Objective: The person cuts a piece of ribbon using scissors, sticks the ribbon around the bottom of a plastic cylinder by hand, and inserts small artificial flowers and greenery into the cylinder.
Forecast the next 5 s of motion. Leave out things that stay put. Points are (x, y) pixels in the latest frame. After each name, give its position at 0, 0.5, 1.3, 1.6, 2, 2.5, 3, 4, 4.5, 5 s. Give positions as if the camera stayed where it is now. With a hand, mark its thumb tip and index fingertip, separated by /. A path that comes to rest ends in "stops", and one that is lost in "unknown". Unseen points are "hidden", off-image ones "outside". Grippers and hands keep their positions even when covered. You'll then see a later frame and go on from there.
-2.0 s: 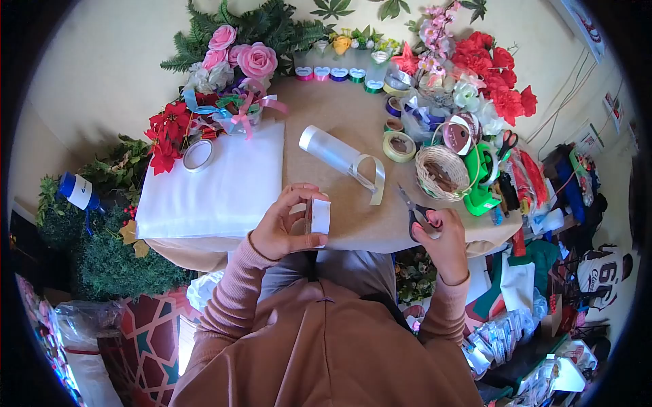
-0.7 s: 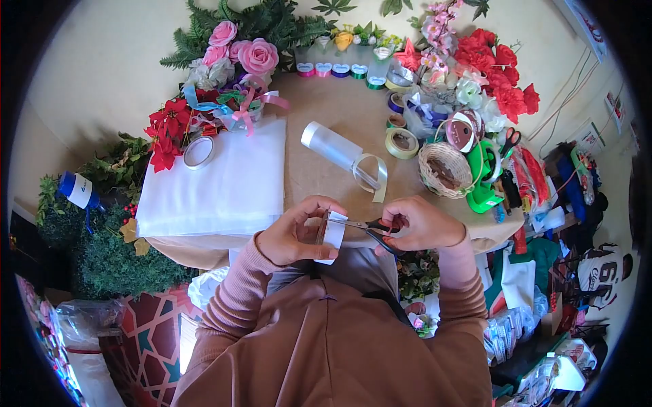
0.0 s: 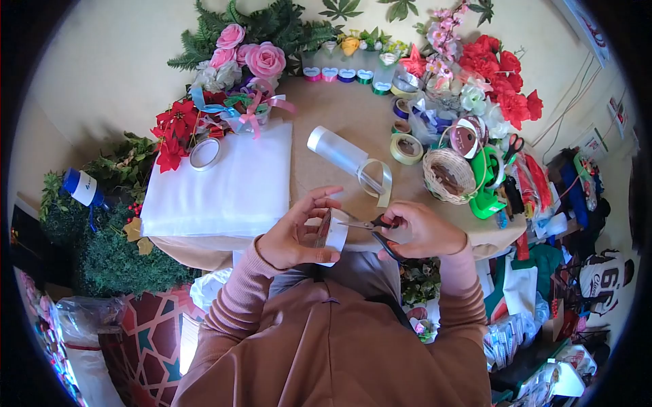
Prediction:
wide white tape roll: (332, 236) (242, 167) stops
black and orange scissors: (373, 229) (381, 223) (384, 191) (386, 194) (380, 195) (375, 203) (349, 251) (346, 237) stops
small piece of white tape: hidden hidden (346, 205) (347, 208) (345, 206) (346, 206) (322, 195) (336, 202) stops
left hand: (339, 259)/(341, 195) (258, 175)/(238, 132) (340, 243)/(345, 198) (337, 225)/(338, 202) (336, 217)/(336, 212) (337, 218)/(338, 213) (301, 199)/(308, 205) (314, 204)/(324, 208) stops
right hand: (386, 247)/(393, 229) (385, 252)/(395, 223) (353, 212)/(357, 201) (355, 214)/(360, 203) (352, 214)/(356, 203) (353, 212)/(357, 199) (341, 280)/(344, 272) (338, 265)/(340, 266) (336, 264)/(346, 268) (334, 264)/(350, 268)

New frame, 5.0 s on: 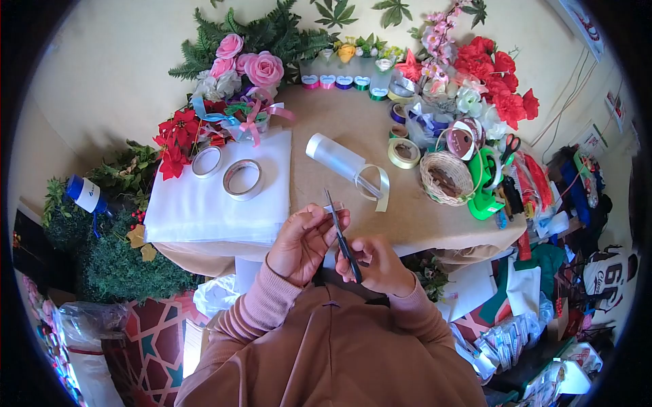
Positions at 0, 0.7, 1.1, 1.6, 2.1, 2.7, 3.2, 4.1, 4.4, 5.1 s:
black and orange scissors: (341, 238) (383, 229) (418, 211) (414, 202) stops
cream satin ribbon strip: (380, 181) (380, 181) (380, 181) (380, 181) (377, 179) (366, 233) (342, 235) (354, 281) (349, 275) (347, 271)
small piece of white tape: (333, 207) (317, 206) (311, 195) hidden hidden hidden hidden (358, 213) (370, 203) (347, 227)
left hand: (309, 208)/(324, 215) (301, 209)/(313, 210) (309, 213)/(307, 197) (309, 217)/(299, 196) (311, 220)/(300, 197) (341, 218)/(307, 187) (314, 207)/(280, 182) (343, 249)/(319, 191) (341, 237)/(309, 187) (339, 229)/(310, 190)
right hand: (333, 267)/(349, 270) (367, 243)/(377, 249) (418, 223)/(434, 220) (425, 210)/(428, 209) (383, 177)/(376, 169) (367, 240)/(354, 217) (353, 262)/(352, 245) (361, 219)/(364, 211) (364, 223)/(377, 202) (356, 233)/(361, 226)

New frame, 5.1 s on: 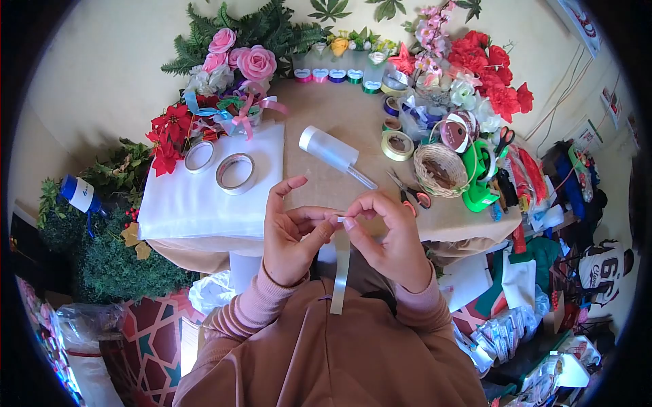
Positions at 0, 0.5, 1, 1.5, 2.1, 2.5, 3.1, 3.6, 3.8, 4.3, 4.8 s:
cream satin ribbon strip: (342, 263) (344, 262) (343, 262) (348, 254) (350, 252) (349, 253) (332, 258) (329, 269) (326, 272) (324, 260) (319, 272)
left hand: (333, 220)/(303, 182) (334, 223)/(305, 183) (335, 224)/(305, 183) (339, 227)/(305, 187) (340, 231)/(291, 177) (341, 231)/(304, 180) (338, 230)/(303, 180) (339, 236)/(309, 183) (341, 236)/(312, 182) (330, 224)/(301, 181) (335, 227)/(301, 182)

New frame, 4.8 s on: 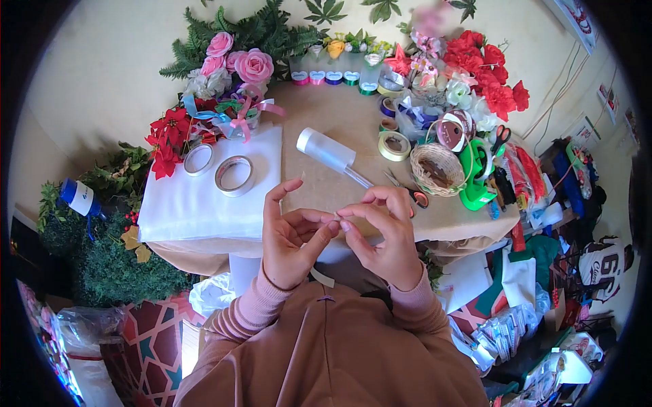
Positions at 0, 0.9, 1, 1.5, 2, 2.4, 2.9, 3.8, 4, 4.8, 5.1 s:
cream satin ribbon strip: (317, 271) (318, 262) (322, 258) (338, 245) (332, 191) (371, 182) (341, 229) (332, 245) (313, 265) (341, 251) (341, 251)
left hand: (333, 226)/(299, 182) (331, 226)/(294, 181) (333, 226)/(296, 181) (328, 220)/(295, 180) (253, 205)/(228, 179) (282, 210)/(262, 184) (339, 232)/(312, 179) (345, 246)/(333, 198) (336, 227)/(323, 189) (329, 221)/(338, 203) (330, 221)/(338, 205)
right hand: (349, 226)/(347, 214) (451, 169)/(451, 164) (448, 168)/(449, 164) (346, 228)/(351, 209) (388, 202)/(382, 202) (421, 171)/(414, 172) (342, 237)/(347, 226) (351, 210)/(356, 204) (355, 211)/(359, 208) (344, 214)/(345, 212) (343, 214)/(344, 212)

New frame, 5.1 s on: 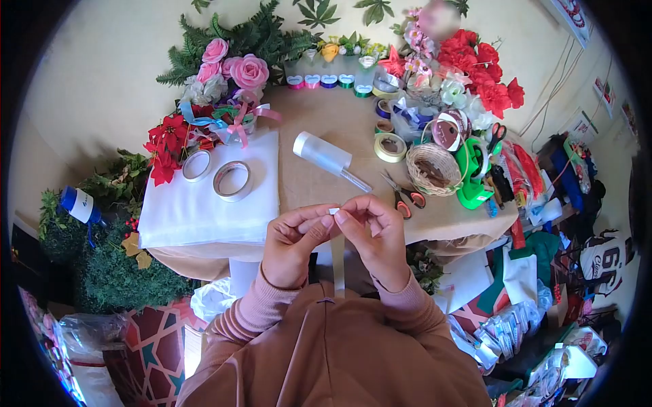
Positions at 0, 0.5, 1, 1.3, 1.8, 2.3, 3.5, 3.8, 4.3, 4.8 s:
cream satin ribbon strip: (337, 252) (336, 254) (336, 253) (336, 253) (333, 254) (325, 265) (346, 242) (342, 236) (321, 253) (336, 241)
left hand: (326, 223)/(334, 207) (327, 224)/(332, 205) (328, 224)/(332, 205) (329, 225)/(333, 205) (330, 226)/(324, 199) (335, 229)/(331, 211) (332, 236)/(334, 230) (332, 235)/(333, 229) (324, 226)/(325, 220) (329, 233)/(333, 223)
right hand: (338, 216)/(339, 214) (337, 214)/(339, 214) (337, 213)/(338, 215) (338, 213)/(339, 215) (337, 216)/(345, 210) (341, 222)/(344, 220) (343, 231)/(349, 229) (344, 227)/(345, 224) (355, 227)/(352, 215) (346, 229)/(345, 218)

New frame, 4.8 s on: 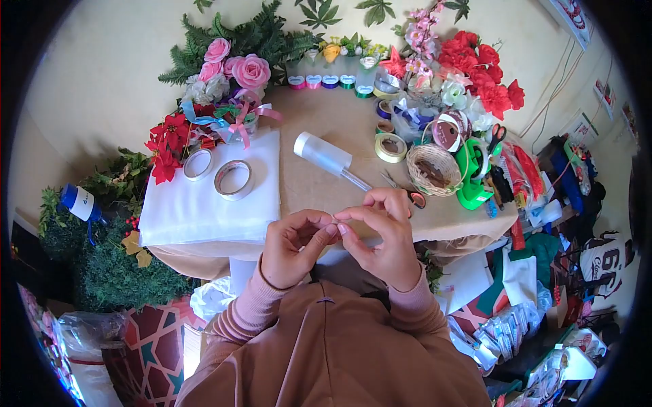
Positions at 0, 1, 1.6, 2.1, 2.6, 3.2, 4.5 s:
cream satin ribbon strip: (336, 239) (331, 241) (362, 254) (379, 237) (391, 218) (375, 244) (356, 228)
frosted plastic cylinder: (323, 154) (323, 154) (323, 154) (325, 154) (310, 122) (338, 173) (360, 174)
left hand: (330, 231)/(334, 222) (329, 217)/(326, 203) (342, 208)/(338, 188) (298, 153)/(321, 126) (296, 153)/(287, 129) (319, 210)/(334, 184) (327, 213)/(320, 207)
right hand: (347, 228)/(345, 216) (449, 163)/(452, 158) (370, 205)/(357, 222) (361, 191)/(364, 192) (389, 196)/(389, 198) (386, 224)/(379, 220) (366, 231)/(375, 227)

